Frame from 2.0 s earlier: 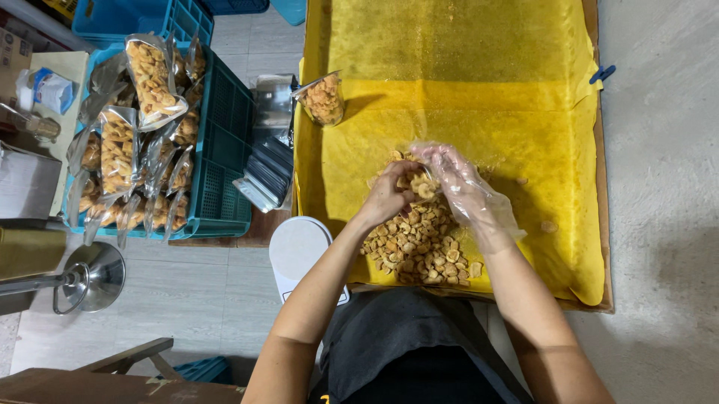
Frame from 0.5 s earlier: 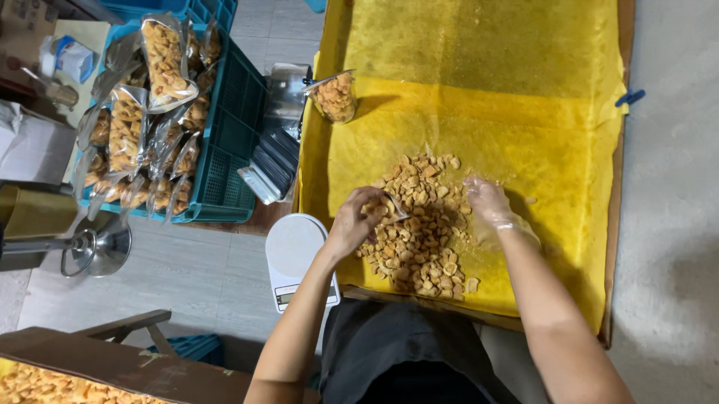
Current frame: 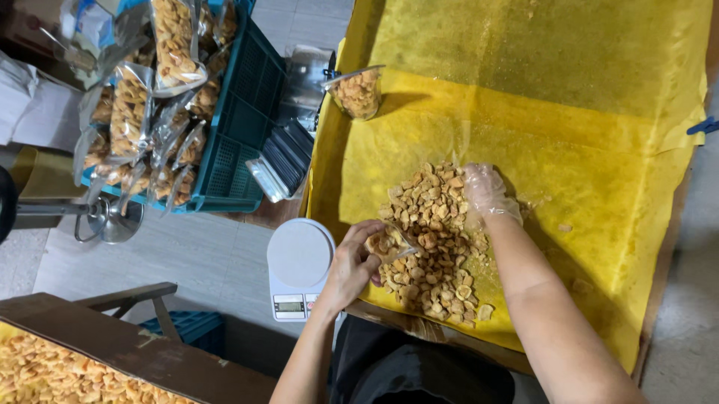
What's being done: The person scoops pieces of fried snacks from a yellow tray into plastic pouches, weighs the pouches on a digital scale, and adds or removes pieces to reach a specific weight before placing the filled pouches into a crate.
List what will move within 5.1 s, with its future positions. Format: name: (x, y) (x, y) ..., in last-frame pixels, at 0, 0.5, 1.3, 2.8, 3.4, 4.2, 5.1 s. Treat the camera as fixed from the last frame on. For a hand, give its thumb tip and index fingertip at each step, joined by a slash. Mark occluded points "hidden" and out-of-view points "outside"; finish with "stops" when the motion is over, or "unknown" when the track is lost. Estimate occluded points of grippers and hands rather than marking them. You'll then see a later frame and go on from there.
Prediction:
clear stand-up pouch of fried snacks: (390, 244) (406, 233) (377, 258) (212, 329) (256, 290) (423, 197) (489, 146)
left hand: (374, 260)/(383, 228) (394, 249)/(403, 210) (359, 270)/(372, 233) (150, 337)/(174, 321) (257, 312)/(241, 300) (411, 148)/(387, 147) (492, 249)/(454, 121)
right hand: (471, 191)/(465, 175) (478, 204)/(474, 188) (491, 240)/(482, 225) (401, 251)/(395, 240) (413, 255)/(409, 244) (499, 262)/(459, 237) (514, 271)/(501, 227)

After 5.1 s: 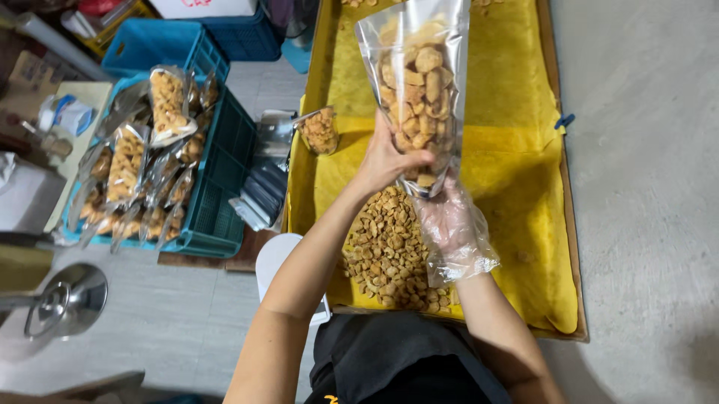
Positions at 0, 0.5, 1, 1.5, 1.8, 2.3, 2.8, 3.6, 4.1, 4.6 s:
clear stand-up pouch of fried snacks: (417, 99) (401, 117) (464, 182) (460, 221) (492, 218) (412, 179) (385, 192) (417, 209) (423, 209) (451, 219)
left hand: (433, 159)/(395, 99) (399, 175)/(356, 105) (391, 164)/(363, 79) (464, 233)/(474, 202) (445, 188)/(478, 121) (409, 217)/(397, 169) (383, 215)/(376, 176) (402, 234)/(410, 175) (410, 238)/(411, 173) (436, 250)/(432, 188)
right hand: (450, 172)/(437, 153) (426, 195)/(424, 179) (451, 247)/(445, 223) (470, 273)/(467, 251) (481, 278)/(472, 257) (493, 268)/(491, 262) (448, 262)/(451, 254) (445, 209)/(445, 197) (469, 249)/(478, 236) (448, 260)/(441, 248)

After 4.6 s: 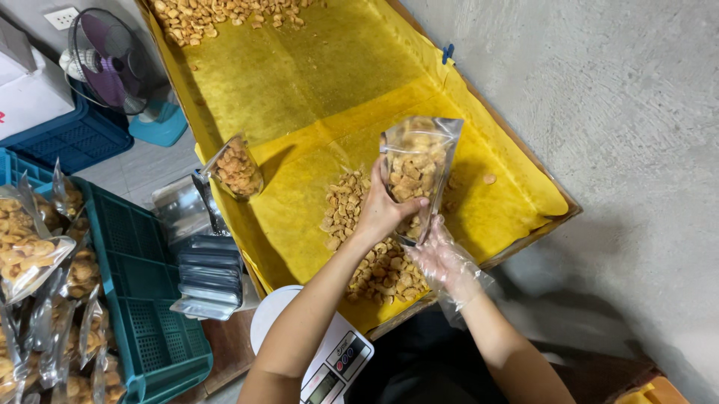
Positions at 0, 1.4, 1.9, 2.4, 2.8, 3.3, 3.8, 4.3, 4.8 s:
clear stand-up pouch of fried snacks: (416, 174) (440, 184) (436, 178) (435, 179) (430, 179) (422, 187) (442, 290) (480, 368) (490, 353)
left hand: (430, 205)/(381, 153) (454, 161)/(453, 150) (443, 157)/(422, 154) (440, 143)/(431, 150) (437, 156)/(423, 145) (421, 146)/(404, 149) (438, 227)/(424, 223) (474, 312)/(462, 312) (523, 280)/(510, 277)
right hand: (436, 218)/(420, 213) (456, 223)/(444, 218) (452, 219)/(440, 215) (450, 219)/(439, 216) (446, 220)/(436, 217) (444, 225)/(421, 219) (478, 231)/(454, 218) (495, 307)/(478, 290) (526, 281)/(518, 283)

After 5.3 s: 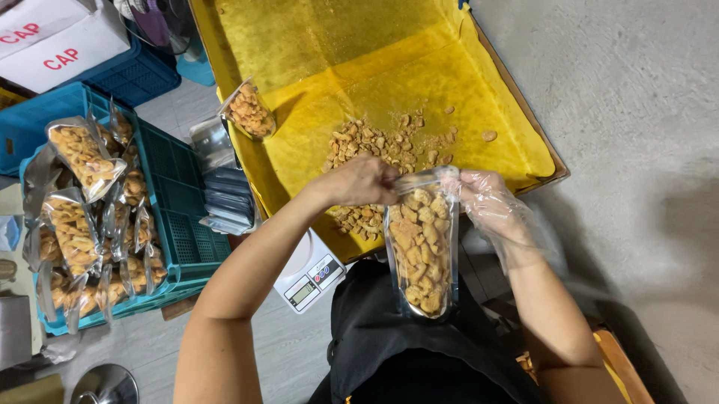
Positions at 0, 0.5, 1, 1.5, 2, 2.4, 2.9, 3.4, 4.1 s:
clear stand-up pouch of fried snacks: (424, 244) (365, 239) (287, 162) (250, 142) (247, 144) (244, 139) (236, 144) stops
clear silver-backed stand-up pouch: hidden hidden hidden hidden hidden hidden hidden (212, 234) (191, 239)
left hand: (401, 204)/(391, 200) (320, 192)/(327, 185) (259, 156)/(264, 144) (236, 137)/(237, 127) (231, 146)/(222, 126) (248, 149)/(225, 124) (297, 176)/(297, 154) (208, 228)/(209, 234) (197, 237)/(198, 230)
right hand: (445, 184)/(437, 180) (360, 174)/(358, 177) (328, 149)/(329, 137) (384, 180)/(383, 177) (391, 176)/(389, 175) (356, 183)/(355, 181) (363, 201)/(362, 200) (402, 200)/(404, 198) (402, 202)/(404, 201)

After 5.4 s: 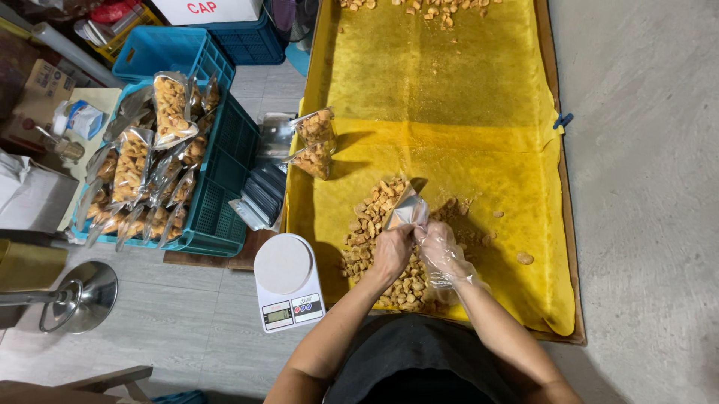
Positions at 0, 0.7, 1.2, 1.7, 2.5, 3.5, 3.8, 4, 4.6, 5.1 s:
clear silver-backed stand-up pouch: (407, 211) (378, 211) (377, 202) (397, 208) (377, 215) (372, 209) (367, 200) (374, 187) (324, 206) (332, 219)
left hand: (408, 232)/(413, 226) (376, 229)/(389, 201) (367, 237)/(361, 203) (331, 197)/(324, 182) (335, 209)/(334, 211) (338, 201)/(335, 191) (365, 215)/(369, 209) (357, 199)/(375, 187) (305, 223)/(313, 186) (313, 232)/(322, 200)
right hand: (437, 237)/(432, 230) (403, 209)/(402, 214) (381, 210)/(381, 220) (417, 219)/(415, 216) (401, 220)/(396, 223) (399, 219)/(396, 223) (375, 215)/(371, 190) (381, 198)/(373, 175) (381, 295)/(389, 252) (395, 285)/(400, 258)

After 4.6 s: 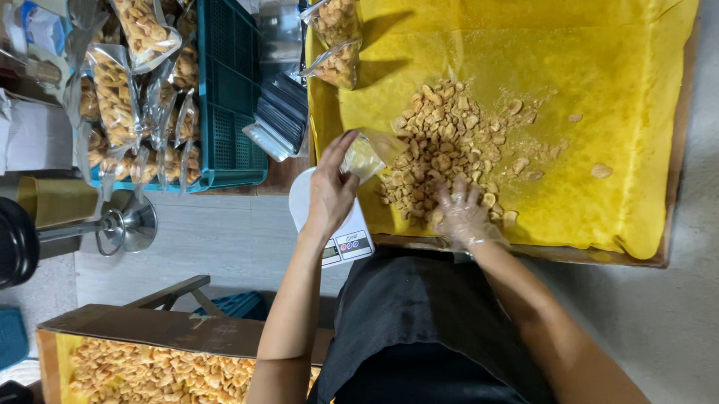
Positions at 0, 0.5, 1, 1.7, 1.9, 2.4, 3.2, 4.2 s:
clear silver-backed stand-up pouch: (368, 154) (379, 166) (418, 161) (498, 168) (493, 161) (428, 160) (400, 168) (451, 163)
handful of fried snack pieces: hidden hidden (506, 180) (558, 154) hidden hidden hidden hidden
left hand: (346, 178)/(351, 128) (356, 187)/(364, 143) (407, 179)/(409, 139) (491, 194)/(493, 143) (485, 190)/(488, 142) (426, 182)/(420, 135) (393, 190)/(389, 143) (462, 186)/(448, 138)
right hand: (433, 232)/(440, 183) (449, 220)/(454, 188) (500, 174)/(501, 159) (541, 157)/(563, 136) (525, 147)/(542, 135) (476, 225)/(497, 199) (449, 218)/(452, 212) (469, 167)/(465, 167)

